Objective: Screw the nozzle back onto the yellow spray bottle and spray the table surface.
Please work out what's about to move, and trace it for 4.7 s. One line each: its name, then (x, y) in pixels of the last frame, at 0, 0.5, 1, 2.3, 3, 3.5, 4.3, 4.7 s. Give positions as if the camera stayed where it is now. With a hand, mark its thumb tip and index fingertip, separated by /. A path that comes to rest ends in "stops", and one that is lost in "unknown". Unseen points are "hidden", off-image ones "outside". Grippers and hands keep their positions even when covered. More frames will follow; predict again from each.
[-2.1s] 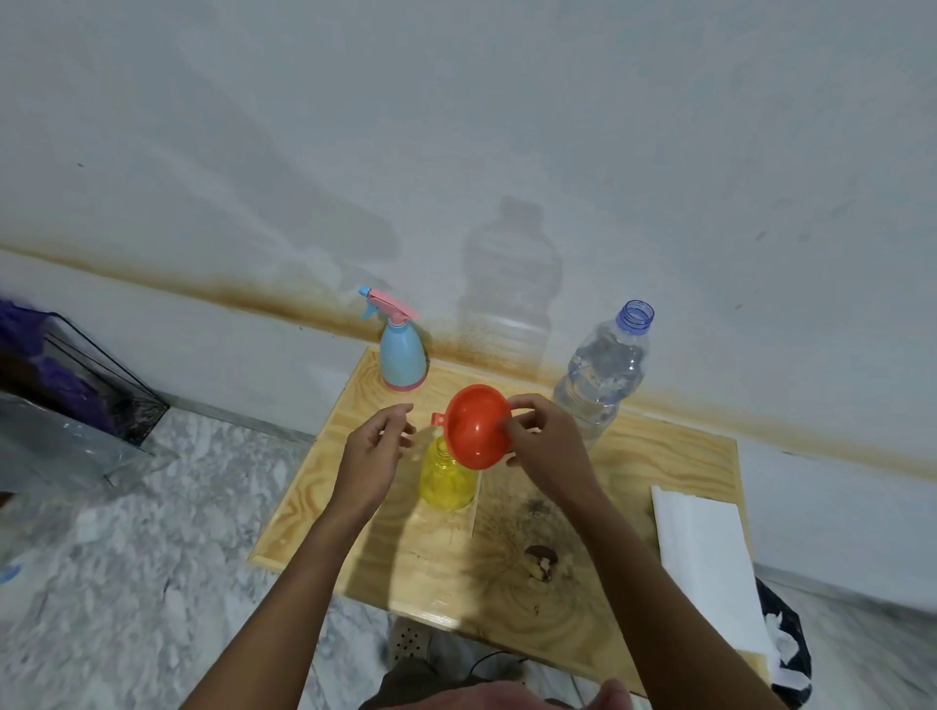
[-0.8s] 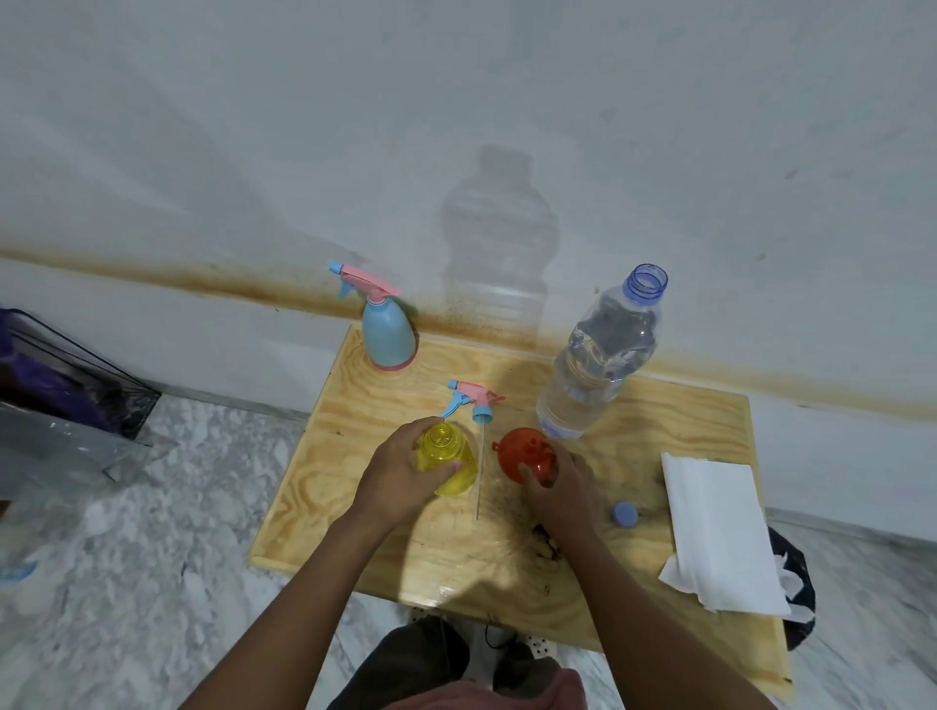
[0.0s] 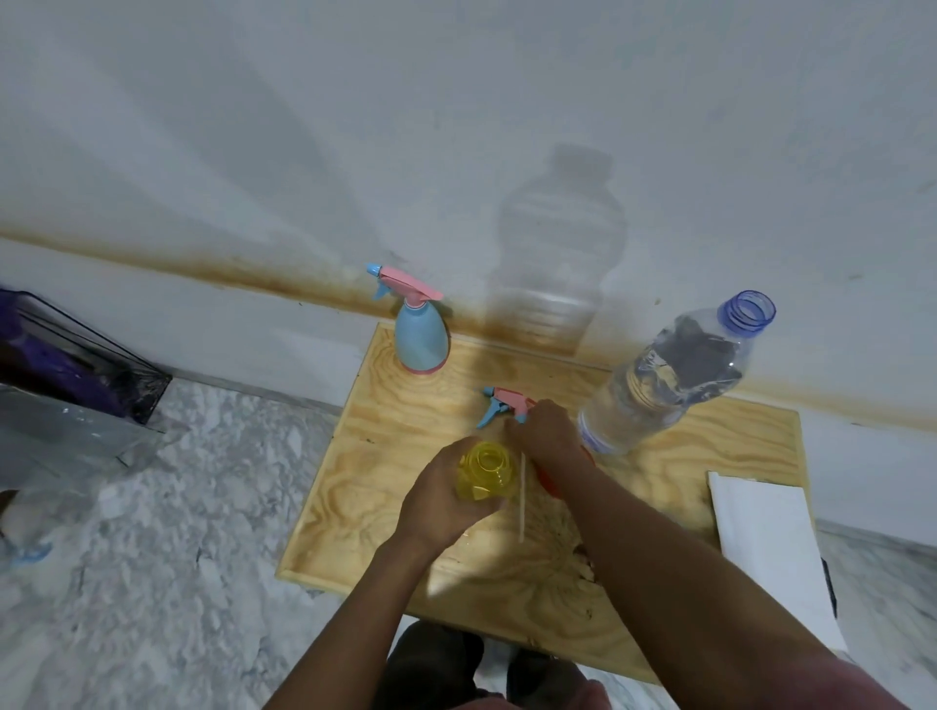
yellow spray bottle: (483, 471) (473, 459) (495, 474) (517, 489) (520, 478) (534, 479) (541, 475) (545, 473)
pink and blue spray nozzle: (509, 403) (567, 312) (594, 318) (533, 358) (530, 354) (545, 323) (571, 313) (553, 322)
left hand: (507, 503)/(481, 442) (491, 485)/(479, 438) (514, 481)/(494, 423) (535, 457)/(512, 420) (542, 451)/(506, 401) (555, 446)/(523, 398) (556, 429)/(528, 380) (561, 428)/(533, 379)
right hand: (510, 422)/(525, 422) (557, 328)/(552, 315) (582, 332)/(576, 314) (521, 385)/(532, 364) (528, 381)/(522, 364) (547, 375)/(554, 349) (538, 364)/(526, 345) (543, 362)/(530, 325)

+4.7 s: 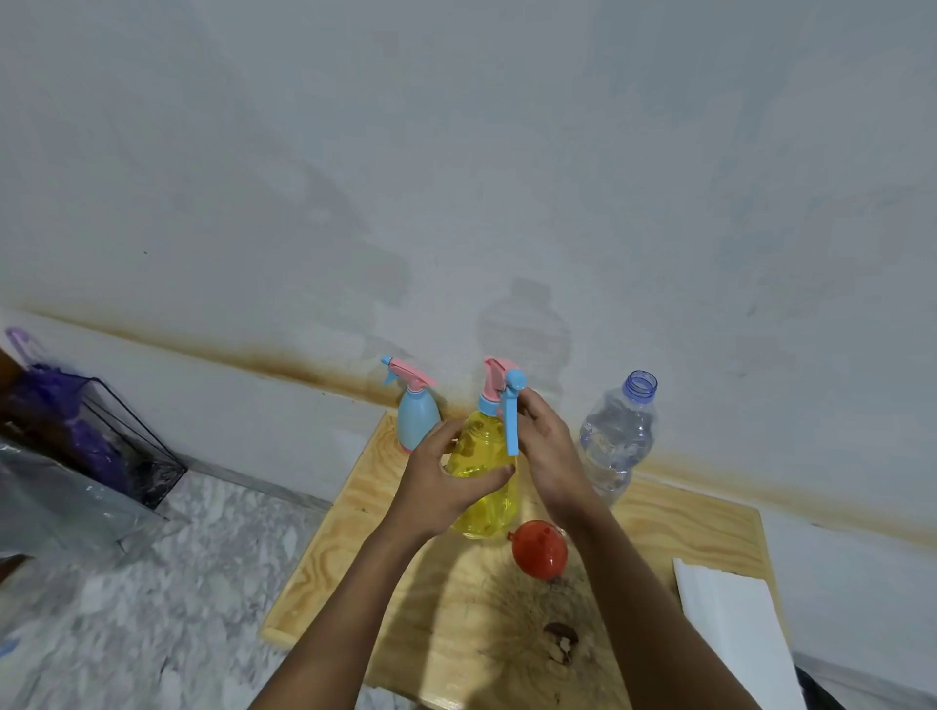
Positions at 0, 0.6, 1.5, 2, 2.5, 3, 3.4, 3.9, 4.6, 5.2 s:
yellow spray bottle: (485, 476) (488, 492) (481, 542) (502, 572) (521, 566) (525, 564) (528, 566) (526, 567) (464, 493) (469, 434)
pink and blue spray nozzle: (502, 384) (494, 381) (469, 421) (458, 456) (448, 468) (451, 466) (452, 468) (460, 463) (452, 422) (470, 387)
left hand: (510, 466)/(492, 429) (514, 480)/(503, 441) (492, 541)/(493, 508) (417, 533)/(382, 508) (416, 545)/(373, 510) (417, 545)/(373, 510) (416, 546)/(372, 509) (421, 542)/(380, 513) (488, 509)/(464, 465) (487, 442)/(469, 422)
right hand: (494, 411)/(488, 388) (493, 408)/(482, 410) (444, 438)/(433, 433) (445, 471)/(438, 460) (440, 487)/(430, 476) (442, 486)/(430, 472) (445, 486)/(433, 475) (443, 489)/(446, 480) (451, 455)/(470, 432) (473, 413)/(484, 408)

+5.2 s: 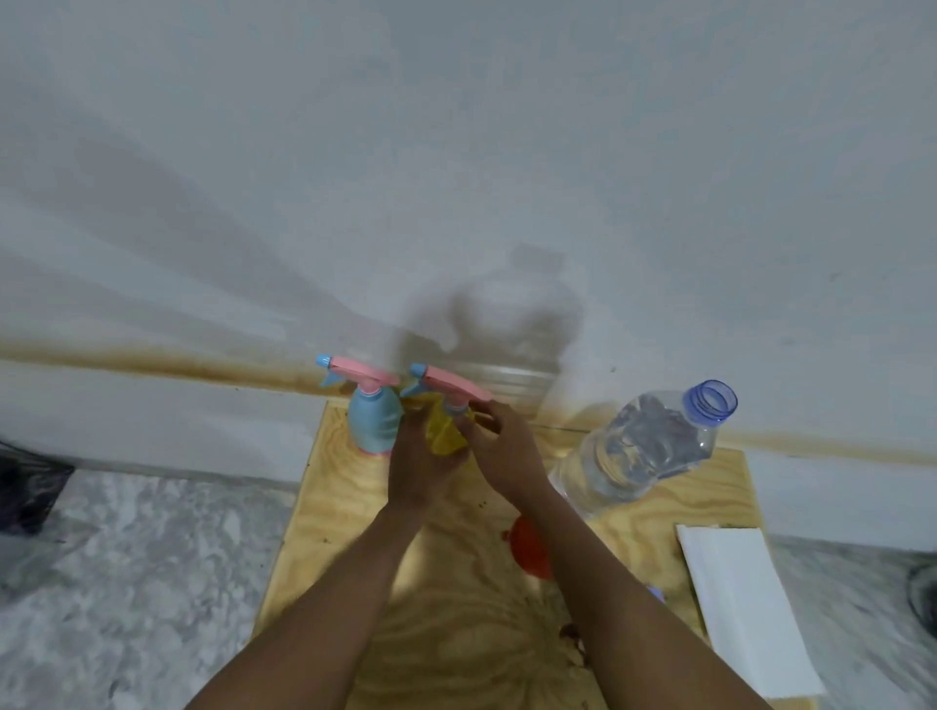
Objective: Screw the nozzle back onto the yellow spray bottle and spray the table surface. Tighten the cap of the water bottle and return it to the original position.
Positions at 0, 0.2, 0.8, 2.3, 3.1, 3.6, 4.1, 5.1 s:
clear plastic water bottle: (641, 447) (641, 447) (641, 447) (658, 470) (659, 471) (653, 470) (655, 471) (640, 459)
blue bottle cap: (656, 593) (656, 593) hidden (733, 391) (729, 398) (721, 399) (733, 405) (694, 390)
left hand: (473, 442)/(444, 414) (470, 439)/(438, 412) (567, 503)/(499, 450) (739, 446)/(666, 381) (725, 445)/(689, 399) (712, 449)/(681, 398) (711, 449)/(683, 395) (563, 550)/(539, 523)
right hand: (454, 414)/(463, 399) (458, 418)/(461, 397) (613, 548)/(608, 532) (719, 400)/(697, 355) (694, 403)/(706, 375) (688, 395)/(683, 366) (691, 401)/(695, 368) (639, 479)/(667, 399)

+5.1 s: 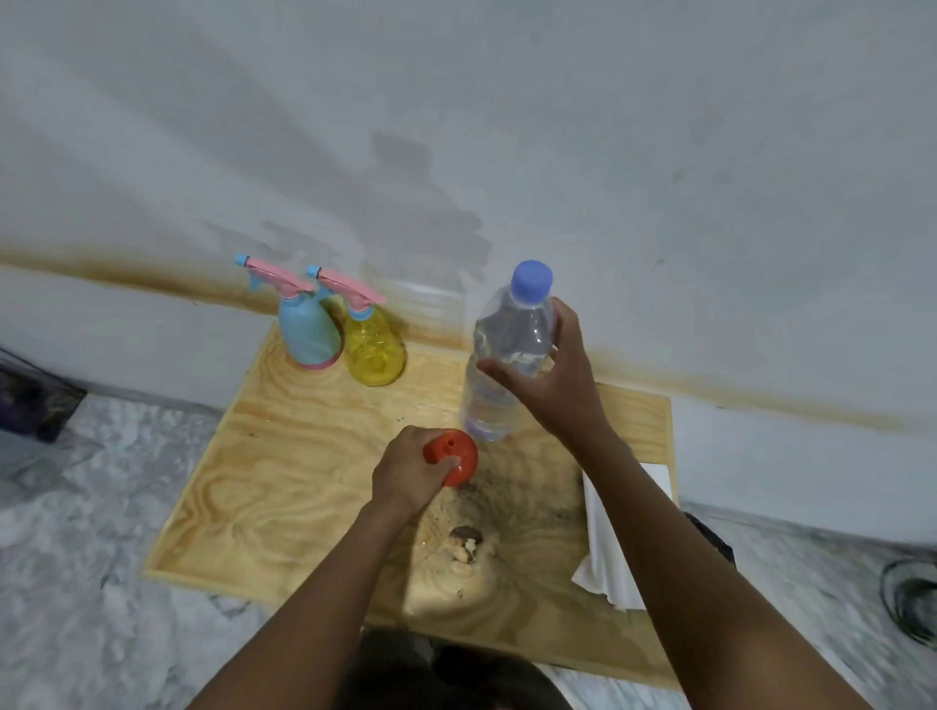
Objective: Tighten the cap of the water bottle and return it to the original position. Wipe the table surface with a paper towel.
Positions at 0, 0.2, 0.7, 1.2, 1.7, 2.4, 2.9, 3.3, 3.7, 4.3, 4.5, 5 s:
red funnel: (452, 457) (453, 457) (436, 388) (441, 378) stops
clear plastic water bottle: (507, 359) (507, 358) (512, 327) (511, 314) stops
blue bottle cap: (531, 280) (532, 281) (544, 241) (537, 230) stops
white paper towel: (611, 549) (611, 549) (611, 549) (611, 549) (611, 549) (632, 519) (668, 515) (700, 513) (610, 493) (572, 489) (577, 492) (546, 494)
left hand: (458, 458)/(445, 436) (455, 452)/(447, 439) (434, 379)/(430, 369) (437, 364)/(436, 360) (505, 461)/(493, 433) (564, 534)/(542, 479) (565, 535)/(542, 480) (569, 530)/(544, 481) (577, 427)/(588, 440) (575, 437)/(579, 429) (579, 434)/(583, 431) (535, 443)/(538, 428)
right hand: (480, 362)/(534, 303) (476, 357)/(532, 304) (489, 304)/(538, 275) (483, 290)/(538, 259) (603, 418)/(612, 401) (616, 527)/(620, 528) (649, 515)/(648, 517) (702, 479)/(710, 486) (587, 467)/(586, 467) (598, 506)/(611, 481) (561, 550)/(578, 500) (528, 559)/(544, 527)

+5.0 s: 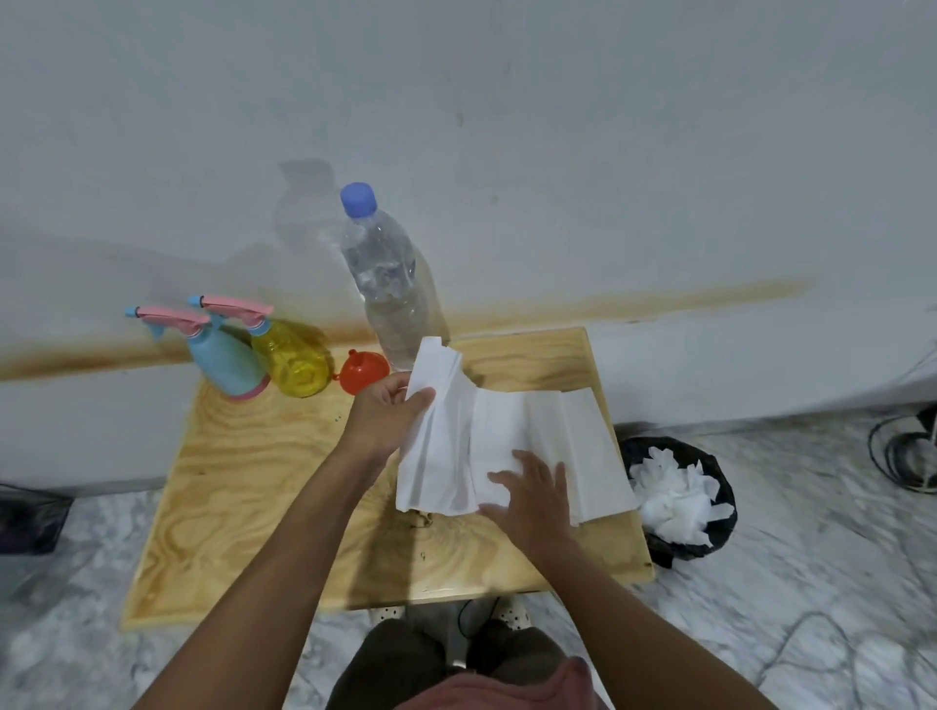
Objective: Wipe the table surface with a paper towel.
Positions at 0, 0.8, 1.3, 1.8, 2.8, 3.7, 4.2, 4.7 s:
white paper towel: (445, 432) (441, 417) (428, 432) (425, 441) (354, 434) (238, 433) (239, 438) (230, 445)
stack of white paper towels: (578, 454) (567, 448) (564, 436) (545, 446) (558, 440) stops
left hand: (430, 391)/(433, 379) (385, 381)/(392, 341) (404, 382)/(408, 340) (406, 391)/(409, 352) (326, 397)/(323, 386) (191, 493)/(167, 471) stops
right hand: (478, 506)/(491, 475) (587, 426)/(580, 424) (605, 469)/(598, 442) (545, 472)/(565, 458) (367, 417)/(355, 401) (234, 455)/(242, 451) (221, 464)/(224, 444) (229, 467)/(229, 451)

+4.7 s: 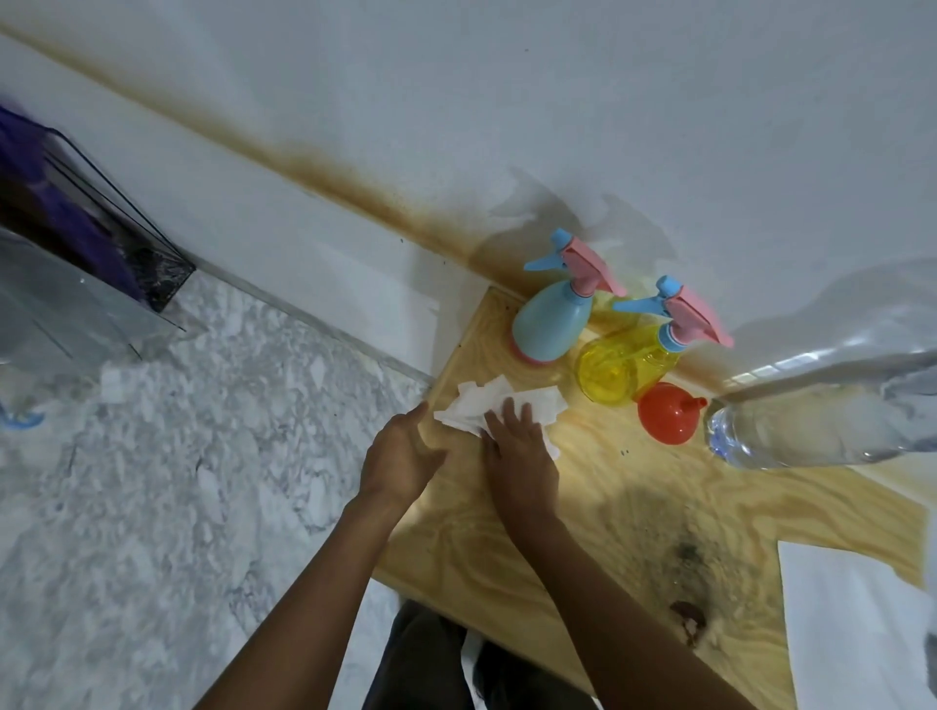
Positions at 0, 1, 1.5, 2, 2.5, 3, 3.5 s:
white paper towel: (501, 411) (499, 408) (500, 413) (527, 448) (665, 516) (936, 679) outside
left hand: (449, 445)/(432, 400) (450, 443)/(429, 402) (444, 445)/(433, 411) (451, 451)/(436, 412) (537, 483)/(506, 438) (834, 617)/(799, 556) outside
right hand: (491, 436)/(486, 410) (506, 450)/(486, 414) (455, 420)/(457, 384) (536, 493)/(506, 462) (660, 512)/(653, 492) (928, 668)/(920, 637) outside

